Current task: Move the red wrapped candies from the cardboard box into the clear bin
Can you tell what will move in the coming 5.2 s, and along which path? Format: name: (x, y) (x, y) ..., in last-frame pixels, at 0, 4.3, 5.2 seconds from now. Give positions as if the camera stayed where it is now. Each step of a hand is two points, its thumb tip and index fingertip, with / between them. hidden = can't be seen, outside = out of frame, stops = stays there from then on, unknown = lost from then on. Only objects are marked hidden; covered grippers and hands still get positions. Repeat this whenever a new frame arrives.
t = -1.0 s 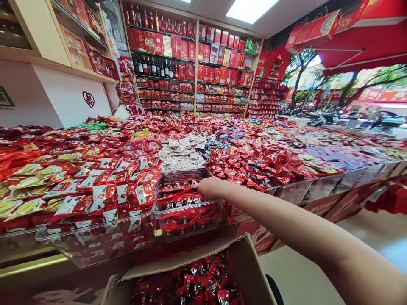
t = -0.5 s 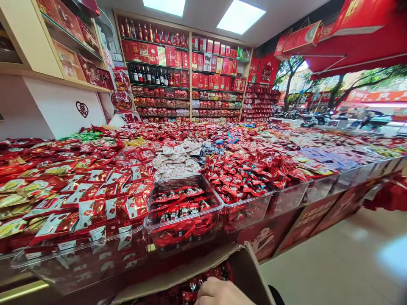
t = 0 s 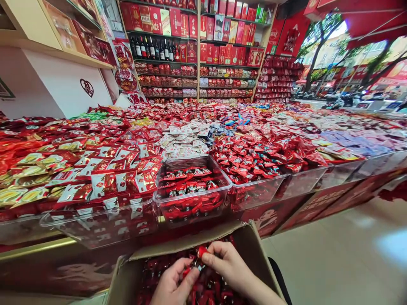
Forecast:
red and black wrapped candy: hidden (183, 251) (183, 269)
left hand: (199, 269)/(202, 268) (169, 255)/(173, 259) (168, 251)/(187, 242)
right hand: (201, 256)/(207, 267) (194, 171)/(193, 173) (195, 270)/(188, 266)

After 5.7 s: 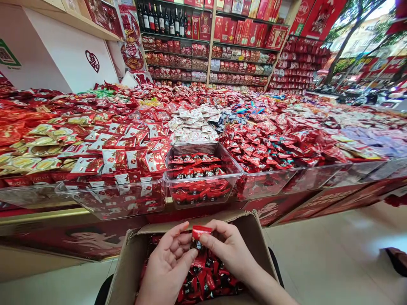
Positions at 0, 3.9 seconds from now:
right hand: (199, 237)/(198, 237) (197, 248)/(201, 251)

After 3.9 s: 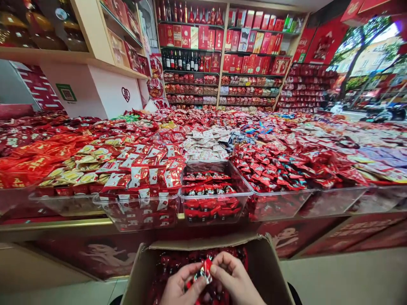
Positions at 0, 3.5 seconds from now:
right hand: (209, 266)/(213, 272) (204, 258)/(204, 263)

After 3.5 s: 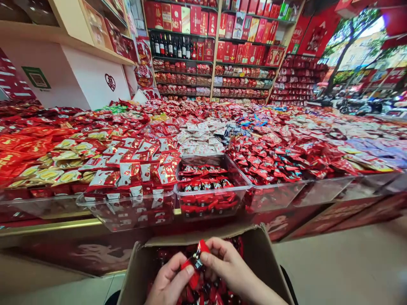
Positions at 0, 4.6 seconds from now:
left hand: (193, 268)/(191, 281) (171, 225)/(160, 215)
right hand: (202, 257)/(202, 262) (181, 174)/(180, 176)

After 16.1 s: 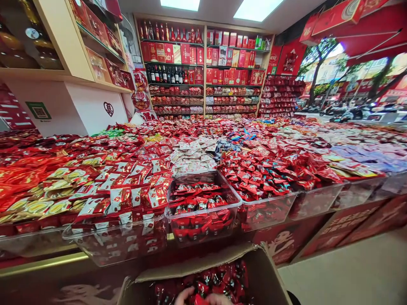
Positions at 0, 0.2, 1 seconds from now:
red and black wrapped candy: hidden (198, 297) (200, 286)

